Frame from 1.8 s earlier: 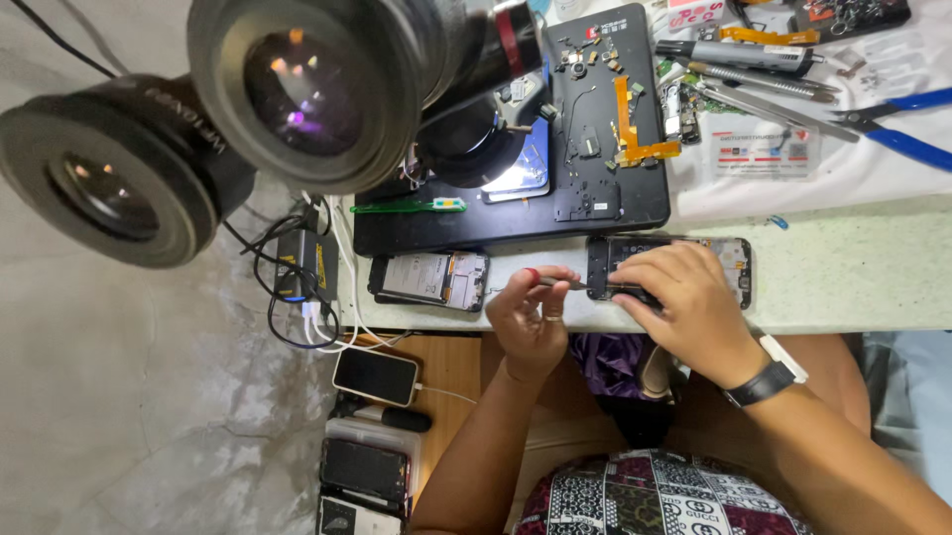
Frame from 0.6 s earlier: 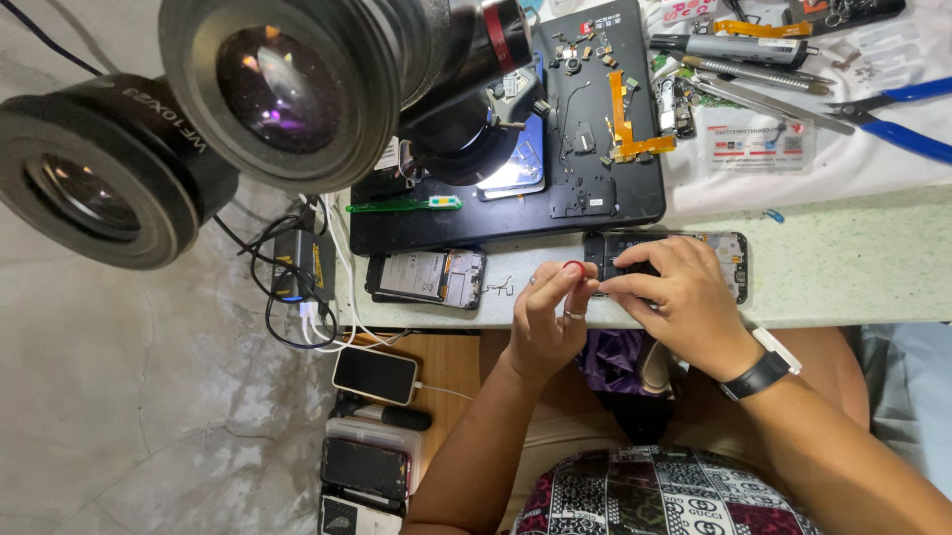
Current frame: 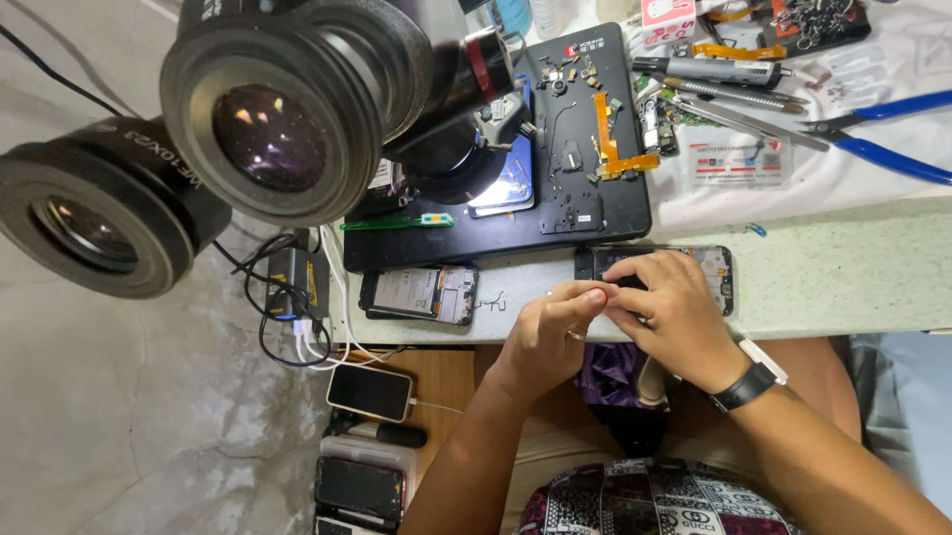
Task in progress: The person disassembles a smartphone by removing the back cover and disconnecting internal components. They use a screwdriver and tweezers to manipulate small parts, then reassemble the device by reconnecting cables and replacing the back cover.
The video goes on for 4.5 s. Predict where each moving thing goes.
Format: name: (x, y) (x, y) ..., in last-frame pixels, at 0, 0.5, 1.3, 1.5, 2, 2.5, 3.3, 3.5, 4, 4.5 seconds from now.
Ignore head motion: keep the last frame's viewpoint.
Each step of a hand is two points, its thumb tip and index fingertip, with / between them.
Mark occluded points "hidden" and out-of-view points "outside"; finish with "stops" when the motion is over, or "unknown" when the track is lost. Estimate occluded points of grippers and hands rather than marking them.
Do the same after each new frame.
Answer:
small red-capped screwdriver: (598, 299) (583, 301) (582, 294) (598, 298) (586, 289) (587, 297) (600, 294) (597, 287) (596, 293) (565, 293)
left hand: (595, 303)/(601, 289) (603, 295)/(581, 285) (592, 297)/(575, 288) (613, 302)/(598, 290) (581, 299)/(573, 289) (604, 307)/(579, 286) (613, 297)/(599, 285) (602, 299)/(599, 279) (603, 306)/(591, 292) (589, 295)/(554, 283)

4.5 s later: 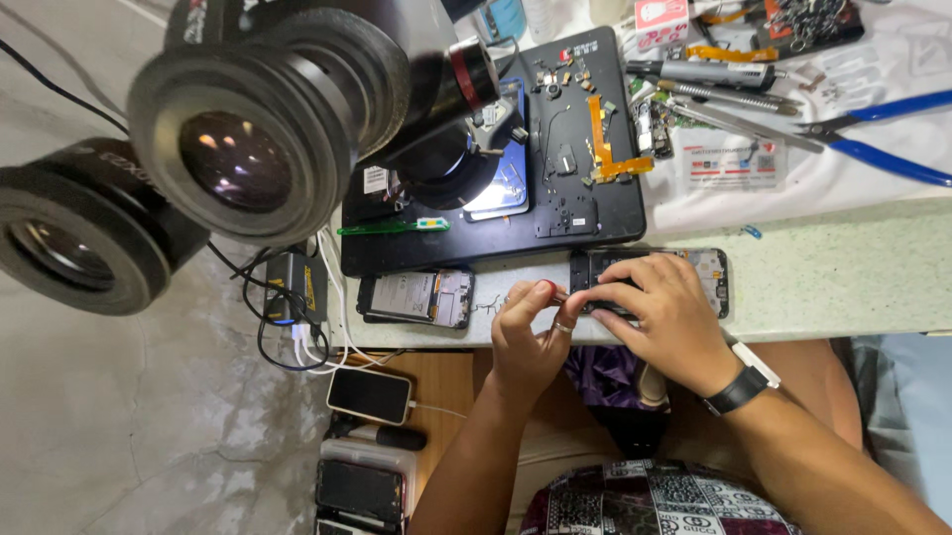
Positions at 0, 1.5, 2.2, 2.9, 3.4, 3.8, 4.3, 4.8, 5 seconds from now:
small red-capped screwdriver: (556, 296) (544, 290) (528, 295) (540, 294) (543, 299) (550, 298) (576, 299) stops
left hand: (581, 298)/(545, 287) (566, 291)/(522, 278) (548, 294)/(533, 292) (553, 298)/(518, 287) (558, 303)/(527, 293) (565, 302)/(538, 294) (579, 303)/(567, 292) stops
right hand: (599, 315)/(593, 295) (589, 304)/(586, 299) (846, 22)/(840, 32) (589, 320)/(583, 304) (586, 316)/(583, 298) (592, 317)/(580, 301) (597, 317)/(585, 299) stops

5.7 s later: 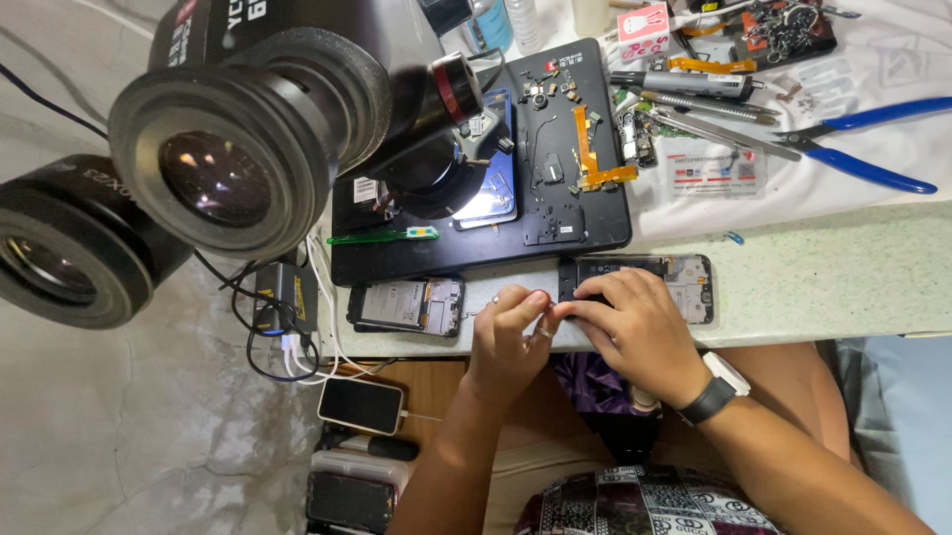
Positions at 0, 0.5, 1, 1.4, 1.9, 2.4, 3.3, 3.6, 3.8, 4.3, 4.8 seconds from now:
small red-capped screwdriver: (547, 303) (546, 308) (555, 303) (562, 305) (549, 303) (549, 305) (546, 296) (529, 301) (525, 302) (518, 301) (509, 294)
left hand: (567, 301)/(541, 295) (567, 299)/(550, 292) (559, 311)/(550, 305) (566, 310)/(558, 297) (546, 309)/(533, 303) (562, 313)/(536, 300) (555, 306)/(531, 290) (544, 299)/(512, 279) (540, 302)/(499, 286) (532, 297)/(512, 288) (525, 295)/(481, 285)
right hand: (582, 324)/(567, 310) (579, 325)/(569, 311) (582, 324)/(569, 309) (581, 325)/(571, 311) (582, 324)/(568, 308) (579, 324)/(566, 303) (578, 324)/(569, 302) (575, 323)/(569, 305) (572, 322)/(569, 307) (572, 317)/(572, 317) (783, 63)/(782, 74)

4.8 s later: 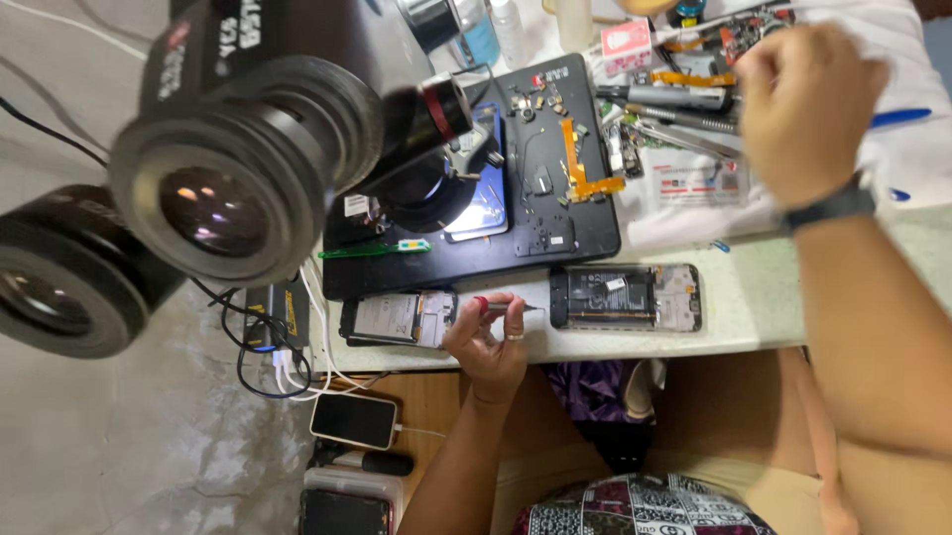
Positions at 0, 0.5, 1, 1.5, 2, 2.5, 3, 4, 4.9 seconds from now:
thin metal pry tool: (678, 141) (678, 141) (678, 141) (678, 141) (678, 141) (678, 141) (678, 141) (665, 129) (597, 318)
left hand: (519, 307)/(476, 297) (521, 302)/(478, 300) (512, 328)/(496, 322) (526, 318)/(522, 313) (552, 392)/(543, 384) (554, 395)/(543, 387) (559, 387)/(546, 378) (579, 331)/(582, 324) (571, 344)/(581, 333)
right hand: (761, 80)/(761, 90) (735, 129)/(748, 136) (587, 326)/(591, 298) (588, 330)/(593, 301) (588, 329)/(593, 303) (590, 326)/(594, 297) (643, 291)/(647, 278) (676, 130)/(686, 137) (617, 310)/(611, 298)

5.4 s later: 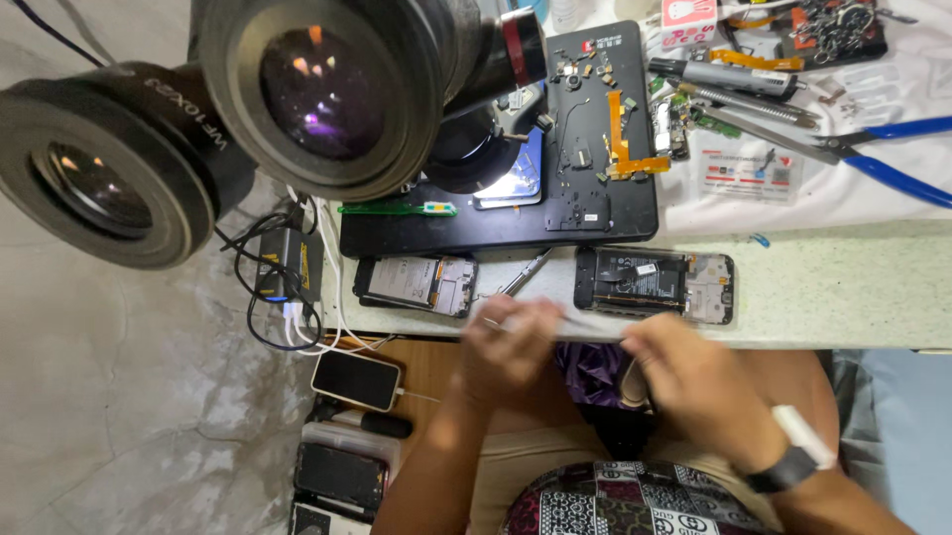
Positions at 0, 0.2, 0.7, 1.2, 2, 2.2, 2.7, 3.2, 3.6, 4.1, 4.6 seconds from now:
thin metal pry tool: (565, 322) (444, 306) (541, 353) (596, 372) (597, 364) (599, 364) (552, 380) (517, 328) (516, 328) (521, 331) (637, 331)
left hand: (549, 316)/(553, 303) (496, 292)/(488, 286) (578, 322)/(573, 315) (600, 338)/(599, 323) (611, 346)/(597, 346) (613, 350)/(595, 344) (582, 339)/(580, 332) (552, 308)/(539, 306) (554, 309)/(542, 307) (556, 306)/(543, 306) (613, 346)/(608, 329)
right hand: (635, 350)/(635, 333) (650, 316)/(655, 285) (612, 320)/(619, 278) (611, 317)/(619, 277) (614, 315)/(620, 277) (616, 315)/(621, 277) (613, 319)/(627, 276) (621, 320)/(641, 274) (621, 320)/(641, 276) (619, 320)/(638, 278) (646, 330)/(648, 303)

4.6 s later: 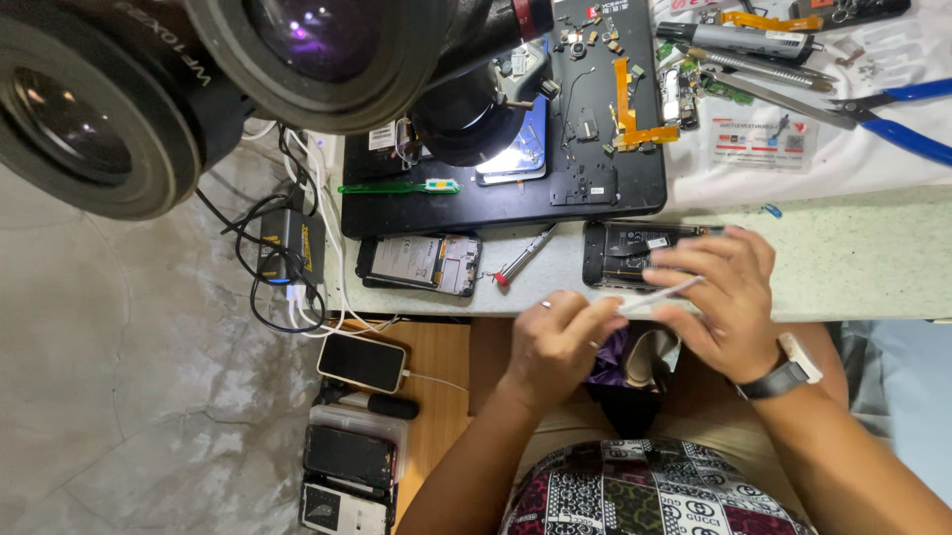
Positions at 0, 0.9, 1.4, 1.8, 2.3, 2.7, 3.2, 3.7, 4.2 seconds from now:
small red-capped screwdriver: (524, 257) (524, 257) hidden hidden hidden (570, 336) (557, 244) stops
thin metal pry tool: (647, 299) (705, 98) (717, 114) stops
left hand: (620, 319)/(616, 300) (516, 272)/(522, 242) (545, 259)/(550, 249) (537, 264)/(542, 249) (532, 267)/(541, 246) (588, 353)/(578, 307) (575, 239)/(547, 229) (579, 239)/(555, 230) (586, 239)/(559, 230)
right hand: (654, 301)/(657, 274) (701, 108)/(720, 98) (600, 283)/(592, 265) (554, 340)/(557, 327) (542, 335)/(542, 326) (595, 362)/(589, 354) (613, 285)/(625, 243) unknown

